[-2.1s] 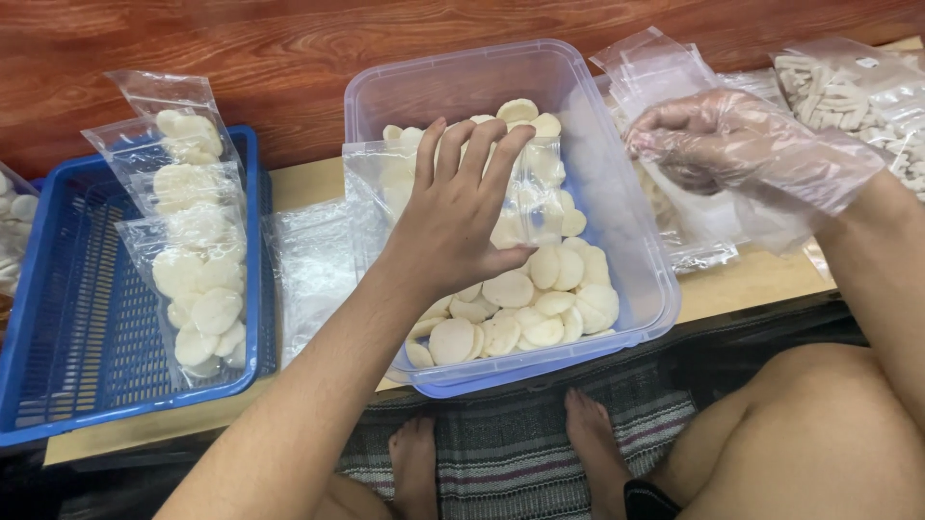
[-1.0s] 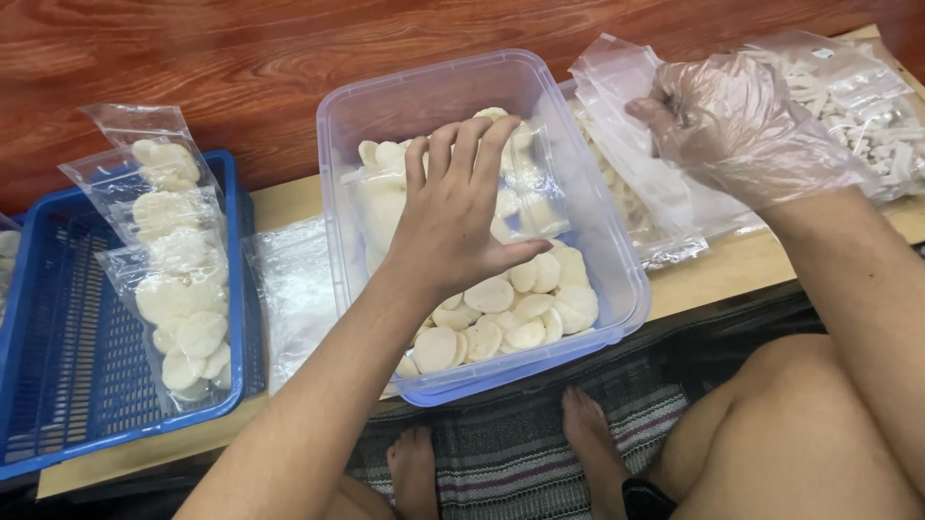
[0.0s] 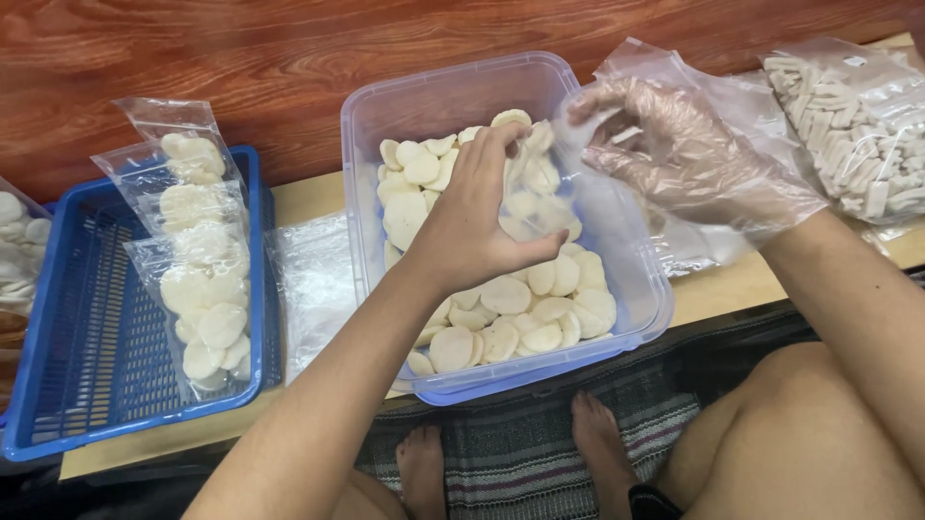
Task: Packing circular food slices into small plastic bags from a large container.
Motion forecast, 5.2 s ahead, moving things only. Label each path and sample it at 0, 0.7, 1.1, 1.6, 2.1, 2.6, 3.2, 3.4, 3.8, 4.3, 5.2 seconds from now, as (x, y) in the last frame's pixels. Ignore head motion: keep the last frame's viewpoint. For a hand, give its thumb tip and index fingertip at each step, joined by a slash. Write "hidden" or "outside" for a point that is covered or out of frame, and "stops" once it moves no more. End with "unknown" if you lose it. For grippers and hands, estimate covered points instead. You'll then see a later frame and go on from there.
clear zip bag: (538, 188) (474, 203) (460, 194) (471, 188) (490, 184) (481, 188) (470, 186) (476, 187) (466, 174) (462, 183) (451, 197)
round white slice: hidden hidden hidden hidden (506, 125) (485, 155) (464, 186) (483, 228) (488, 232) (479, 252) (473, 260)
left hand: (562, 240)/(532, 133) (504, 246)/(469, 148) (518, 226)/(429, 132) (529, 209)/(435, 119) (550, 205)/(449, 107) (512, 138)/(431, 115) (442, 158)/(426, 133) (445, 156)/(429, 131) (428, 143)/(416, 124) (416, 137)/(413, 124) (441, 171)/(417, 156)
right hand: (599, 166)/(580, 120) (520, 212)/(503, 202) (536, 254)/(540, 251) (535, 266)/(524, 255) (516, 133)/(516, 92) (501, 153)/(492, 85) (463, 153)/(459, 144) (462, 204)/(459, 156) (466, 230)/(453, 198) (465, 253)/(459, 220) (462, 232)/(451, 225)

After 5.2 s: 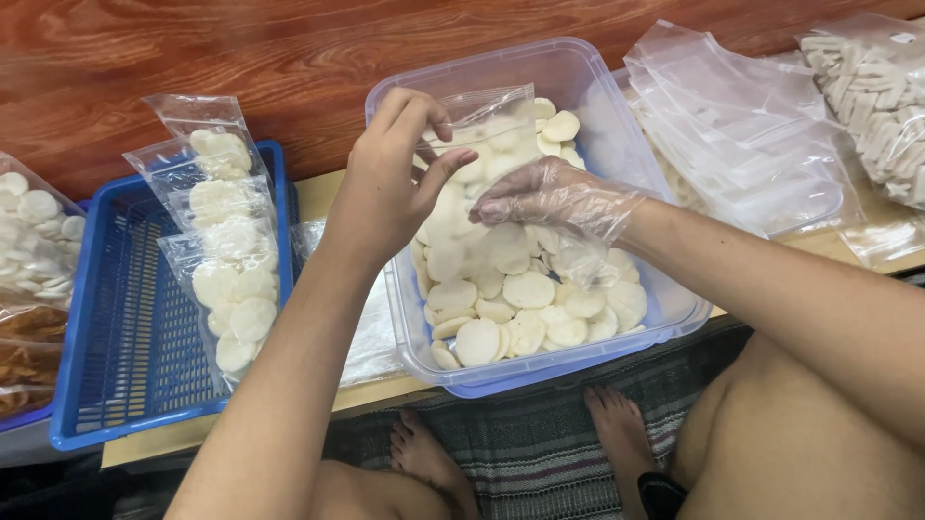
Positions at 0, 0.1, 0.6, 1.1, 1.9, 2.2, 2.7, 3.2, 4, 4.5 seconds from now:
clear zip bag: (481, 181) (473, 178) (447, 185) (472, 214) (472, 203) (464, 166) (460, 183) (463, 150) (452, 202) (459, 205)
round white slice: (504, 243) (498, 240) (470, 239) (477, 264) (471, 248) (470, 223) (444, 259) (445, 242) (451, 274) (452, 275)
round white slice: hidden hidden (526, 243) (525, 79) (505, 166) (505, 230) (486, 257) (489, 241) (486, 265) (482, 262)
left hand: (473, 153)/(449, 138) (453, 147)/(435, 140) (418, 153)/(401, 158) (470, 178)/(450, 170) (451, 157)/(423, 168) (412, 126)/(404, 124) (412, 115)/(395, 129) (441, 194)/(428, 178) (408, 152)/(403, 160) (434, 109)/(429, 167)
right hand: (492, 217)/(480, 210) (484, 225)/(475, 217) (532, 264)/(523, 238) (525, 86)/(537, 41) (498, 191)/(481, 83) (488, 211)/(460, 189) (468, 260)/(446, 240) (462, 231)/(452, 198) (514, 280)/(506, 249) (540, 297)/(508, 248)

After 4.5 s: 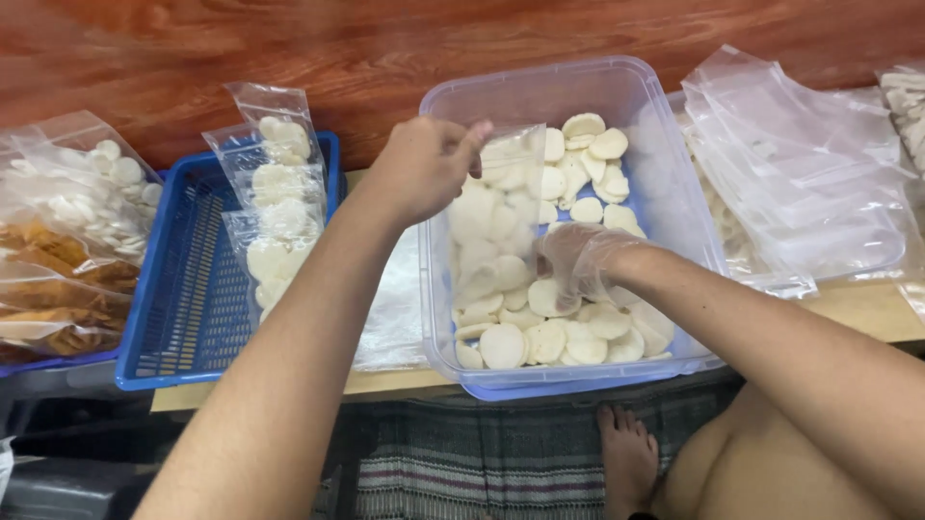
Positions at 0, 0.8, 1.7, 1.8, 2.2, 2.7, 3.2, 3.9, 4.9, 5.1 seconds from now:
clear zip bag: (494, 217) (522, 220) (519, 225) (519, 226) (514, 223) (532, 177) (527, 189) (523, 208) (507, 177) (517, 183)
round white slice: (480, 282) (490, 269) (499, 275) (497, 275) (498, 276) (527, 250) (523, 263) (490, 273) (481, 236) (484, 235)
round white slice: (510, 273) (523, 265) (533, 271) (529, 270) (529, 273) (565, 245) (562, 255) (526, 276) (519, 239) (520, 240)
round white slice: hidden (573, 95) (535, 132) (532, 133) (532, 170) (554, 205) (543, 212) (528, 240) (513, 205) (525, 213)
round white slice: hidden hidden hidden hidden hidden hidden hidden hidden (563, 249) (608, 127)
left hand: (481, 125)/(470, 177) (521, 182)/(523, 185) (510, 207)/(516, 187) (512, 198)/(509, 180) (509, 201)/(502, 178) (514, 161)/(509, 150) (506, 161)/(502, 155) (506, 168)/(502, 161) (466, 132)/(480, 135) (488, 151)/(502, 146)
right hand: (565, 313)/(540, 262) (585, 131)/(583, 85) (559, 152)/(529, 101) (564, 142)/(537, 97) (555, 148)/(527, 129) (552, 227)/(530, 181) (523, 231)/(522, 213) (520, 266)/(516, 229) (563, 255)/(565, 226) (620, 132)/(618, 94)

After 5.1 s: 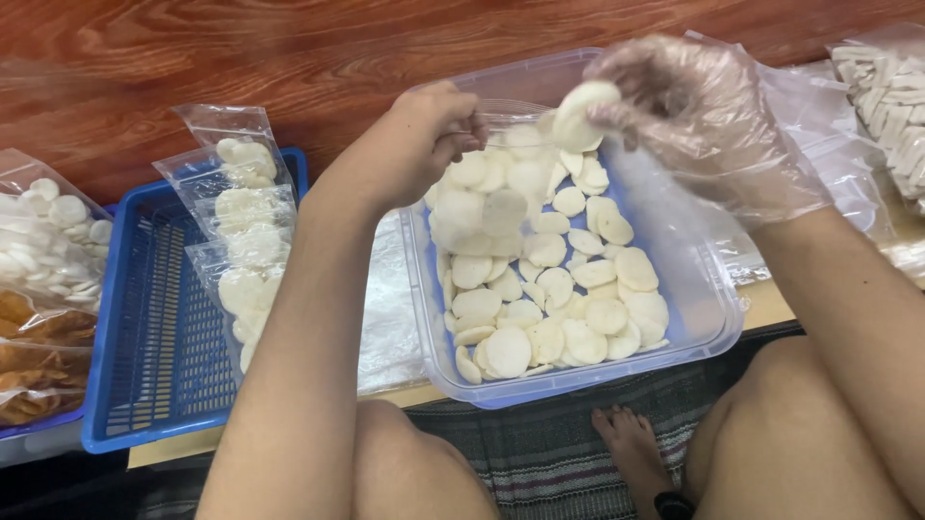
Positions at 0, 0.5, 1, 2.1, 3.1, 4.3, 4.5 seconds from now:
clear zip bag: (491, 181) (523, 207) (520, 170) (505, 117) stops
round white slice: (462, 238) (501, 256) (506, 242) (479, 212) (481, 205) (478, 215) (487, 210)
round white slice: (500, 240) (542, 255) (545, 242) (518, 206) (520, 207) (521, 214) (530, 210)
round white slice: (503, 211) (538, 229) (512, 208) (480, 154) stops
round white slice: (584, 116) (540, 123) (535, 193) (521, 154) (528, 154) (530, 154) (532, 146)
left hand: (458, 149)/(473, 143) (501, 160)/(496, 155) (483, 140)/(468, 139) (507, 178)/(504, 169) (491, 205)/(490, 164) (501, 219)/(496, 150) (510, 216)/(499, 163)
right hand: (596, 120)/(591, 81) (547, 122)/(549, 99) (531, 163)/(547, 54) (522, 156)/(532, 137) (524, 157)/(524, 139) (526, 156)/(534, 124) (531, 150)/(537, 120)

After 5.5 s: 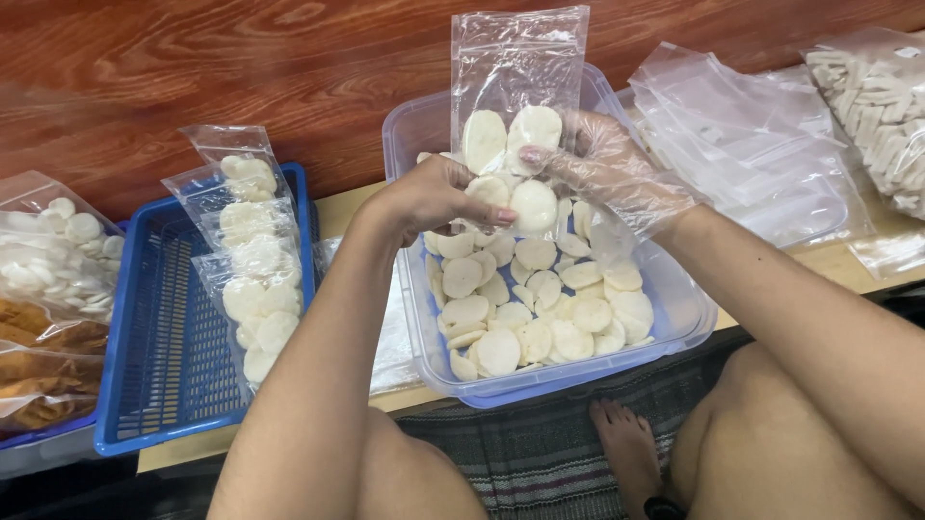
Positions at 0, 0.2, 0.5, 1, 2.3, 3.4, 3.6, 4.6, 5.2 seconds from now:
clear zip bag: (516, 127) (528, 120) (540, 134) (542, 134) (511, 207) (457, 238) (457, 238) (469, 240) (471, 246)
round white slice: (486, 199) (496, 199) (514, 207) (516, 209) (498, 278) (453, 301) stops
round white slice: (532, 207) (540, 206) (556, 214) (558, 210) (536, 275) (484, 293) (483, 293) (489, 299) (484, 304)
round white slice: (484, 142) (495, 142) (510, 155) (511, 156) (485, 240) (437, 263) (436, 265) (449, 261) (453, 262)
round white slice: (533, 139) (543, 141) (557, 153) (559, 151) (528, 228) (473, 252) (472, 252) (490, 261) (493, 268)
round white slice: hidden hidden hidden hidden hidden hidden hidden (479, 180) (494, 224)
left hand: (500, 224)/(489, 201) (517, 224)/(503, 196) (525, 230)/(516, 205) (538, 221)/(517, 201) (470, 166)/(476, 126) (421, 199)/(420, 169) (421, 200)/(419, 175) (444, 206)/(449, 200) (453, 202)/(456, 197)
right hand: (529, 153)/(529, 137) (539, 158)/(536, 139) (552, 168)/(549, 146) (545, 171)/(549, 152) (523, 236)/(515, 220) (514, 268)/(502, 232) (538, 267)/(496, 225) (474, 172)/(462, 157) (485, 207)/(483, 200)

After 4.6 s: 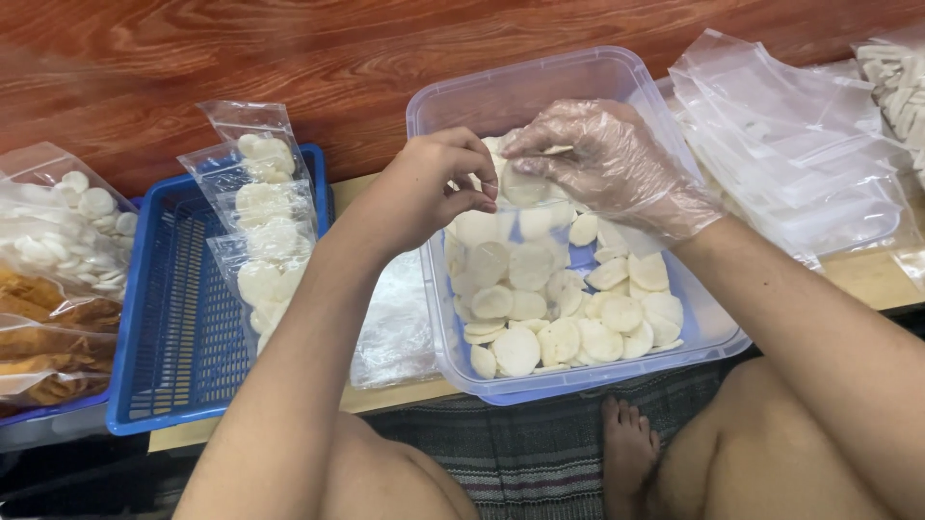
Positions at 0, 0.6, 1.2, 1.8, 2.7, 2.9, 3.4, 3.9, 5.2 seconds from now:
clear zip bag: (509, 243) (511, 248) (510, 237) (502, 239) (495, 243) (495, 243) (503, 249) (499, 249) (481, 227)
round white slice: (528, 305) (522, 310) (523, 303) (521, 300) (521, 303) (521, 305) (523, 308) (521, 308) (525, 279)
round white slice: (530, 266) (533, 272) (526, 267) (518, 261) (515, 265) (513, 266) (519, 271) (520, 273) (506, 251)
round white slice: (525, 181) (536, 226) (520, 231) (504, 226) (496, 232) (497, 233) (507, 238) (511, 240) (500, 226)
round white slice: hidden hidden hidden hidden hidden hidden (501, 146) (493, 166) (472, 196)
left hand: (484, 205)/(490, 199) (494, 202)/(498, 197) (484, 202)/(476, 188) (459, 199)/(464, 186) (448, 205)/(452, 196) (450, 206)/(453, 197) (460, 215)/(453, 200) (464, 215)/(457, 196) (456, 188)/(455, 175)
right hand: (520, 172)/(509, 156) (529, 209)/(525, 201) (561, 143)/(558, 146) (544, 263)/(527, 227) (547, 282)/(496, 216) (528, 223)/(498, 212) (521, 151)/(503, 119) (508, 166)/(494, 138) (490, 250)/(517, 113)

